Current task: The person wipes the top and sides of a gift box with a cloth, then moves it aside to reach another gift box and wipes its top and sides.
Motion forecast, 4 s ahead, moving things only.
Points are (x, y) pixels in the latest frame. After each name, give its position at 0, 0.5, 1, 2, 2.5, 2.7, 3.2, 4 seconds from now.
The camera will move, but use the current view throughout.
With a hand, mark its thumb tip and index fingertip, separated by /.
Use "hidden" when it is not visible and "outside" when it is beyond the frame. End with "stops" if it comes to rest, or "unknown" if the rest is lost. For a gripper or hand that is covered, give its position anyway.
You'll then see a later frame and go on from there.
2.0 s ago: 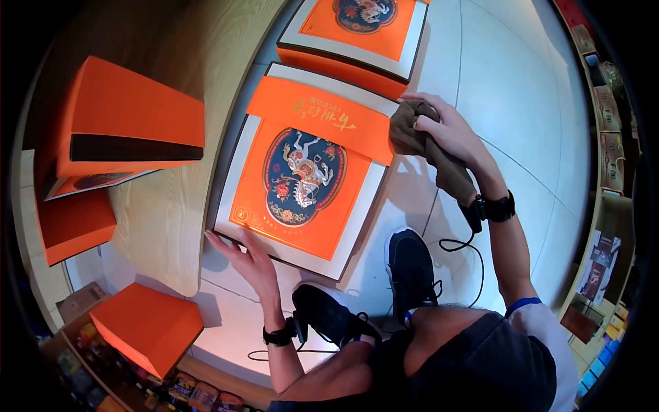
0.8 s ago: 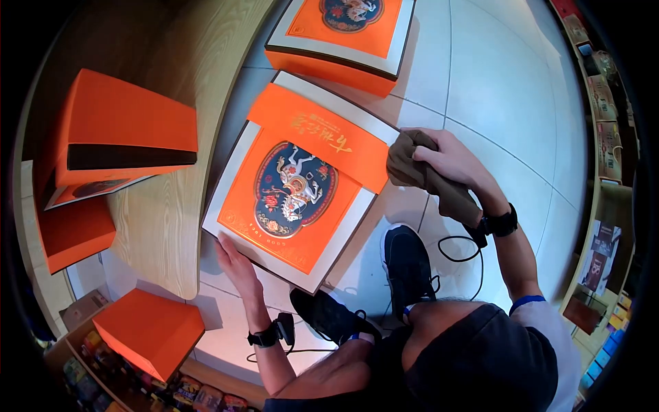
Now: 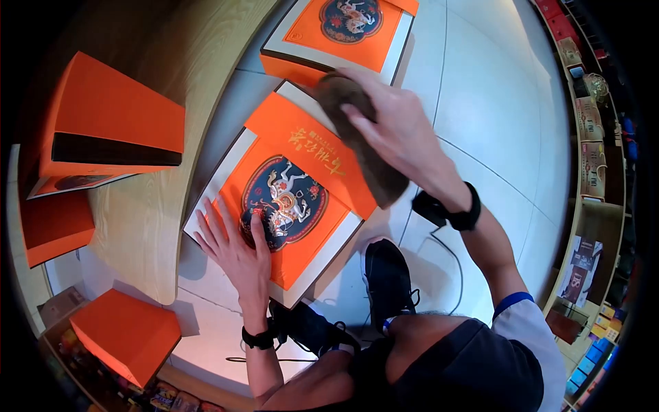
brown cloth: (358, 136) (286, 130) (287, 132) (303, 142) (312, 147) (317, 153) (325, 157) (337, 163)
left hand: (253, 214)/(218, 194) (262, 213)/(225, 190) (283, 234)/(227, 190) unknown
right hand: (349, 106)/(345, 71) (274, 135)/(246, 105) (281, 134)/(251, 114) (305, 148)/(267, 131) (309, 158)/(277, 137) (314, 163)/(282, 142) (324, 170)/(289, 149) (345, 177)/(303, 158)

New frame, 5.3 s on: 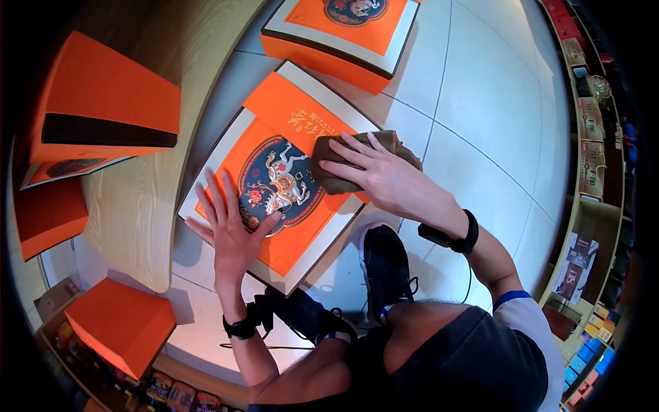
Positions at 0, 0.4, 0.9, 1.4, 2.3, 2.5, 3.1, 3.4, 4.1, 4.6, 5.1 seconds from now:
brown cloth: (358, 162) (367, 168) (377, 176) (388, 185) (409, 125) (364, 90) (315, 91) (317, 92) (322, 95) (332, 103) (337, 107)

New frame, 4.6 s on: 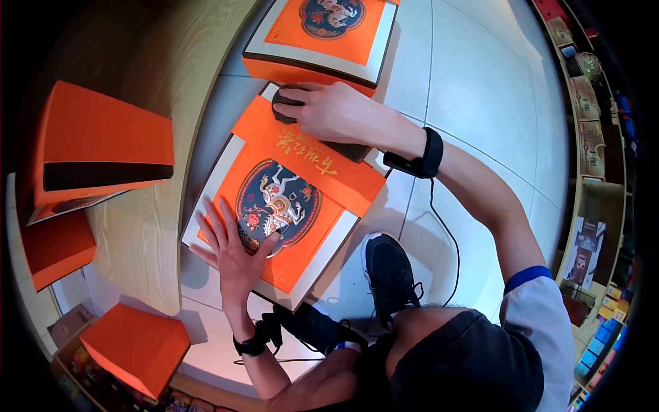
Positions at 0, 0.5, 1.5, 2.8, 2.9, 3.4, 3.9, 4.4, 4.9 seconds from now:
brown cloth: (317, 122) (322, 125) (339, 134) (355, 143) (356, 144) (364, 148) (368, 151) (376, 156) (383, 161)
right hand: (308, 117)/(288, 101) (312, 120)/(292, 106) (324, 133)/(312, 115) (343, 141)/(324, 124) (344, 140)/(326, 124) (356, 146)/(331, 131) (362, 152)/(338, 136) (373, 153)/(353, 141) (382, 161)/(359, 148)

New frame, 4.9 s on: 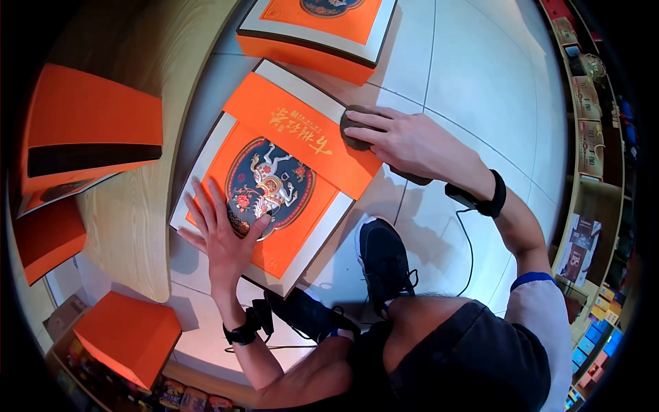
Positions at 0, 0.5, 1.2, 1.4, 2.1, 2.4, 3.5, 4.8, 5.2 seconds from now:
brown cloth: (381, 142) (394, 152) (400, 156) (401, 156) (376, 125) (370, 122) (401, 139) (436, 185) (425, 228)
right hand: (380, 142)/(356, 127) (391, 153)/(368, 136) (397, 157)/(373, 141) (398, 157)/(374, 140) (354, 106)/(332, 88) (363, 120)/(344, 102) (406, 151)/(374, 131) (425, 157)/(415, 155) (389, 198)/(409, 200)

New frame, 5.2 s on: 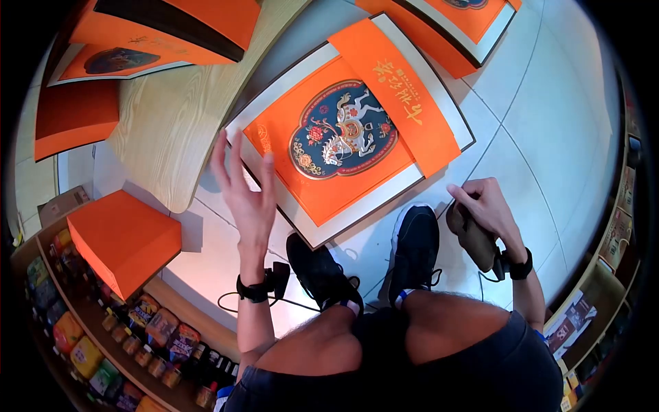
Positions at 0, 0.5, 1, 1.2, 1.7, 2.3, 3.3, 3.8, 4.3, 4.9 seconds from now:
brown cloth: (471, 233) (436, 240) (407, 244) (405, 243) (408, 237) (420, 222) (461, 188) (457, 128) (453, 124) (497, 179)
left hand: (274, 154)/(248, 129) (257, 125)/(238, 109) (271, 103)/(255, 87) (272, 95)/(260, 85) (262, 89)/(258, 101) (253, 110)/(249, 120) (378, 151)/(370, 111) (414, 179)/(442, 115) (413, 176)/(438, 120) unknown
right hand: (451, 191)/(465, 202) (404, 198)/(398, 188) (381, 195)/(381, 187) (383, 196)/(384, 183) (384, 198)/(388, 184) (396, 179)/(409, 167) (463, 158)/(460, 138) (477, 99)/(478, 87) (465, 91)/(471, 74) (508, 163)/(521, 146)

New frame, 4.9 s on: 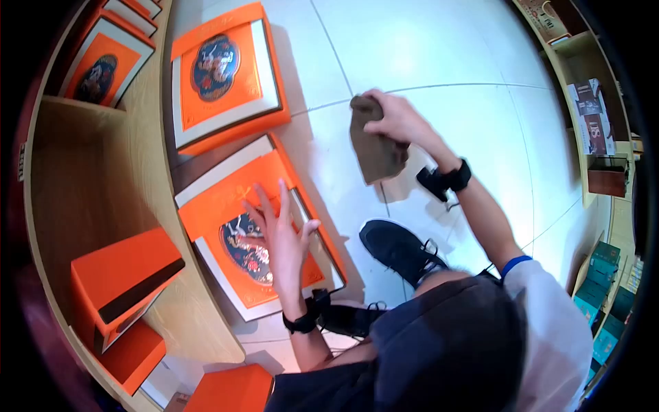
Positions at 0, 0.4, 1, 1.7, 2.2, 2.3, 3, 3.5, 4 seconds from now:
brown cloth: (375, 142) (327, 149) (303, 152) (301, 163) (304, 168) (306, 170) (310, 177) (304, 162) (301, 168)
right hand: (366, 123)/(363, 95) (326, 129)/(325, 113) (301, 137)/(298, 110) (289, 146)/(281, 124) (295, 152)/(289, 133) (296, 153)/(289, 134) (301, 161)/(293, 145) (295, 141)/(279, 116) (297, 149)/(270, 124)

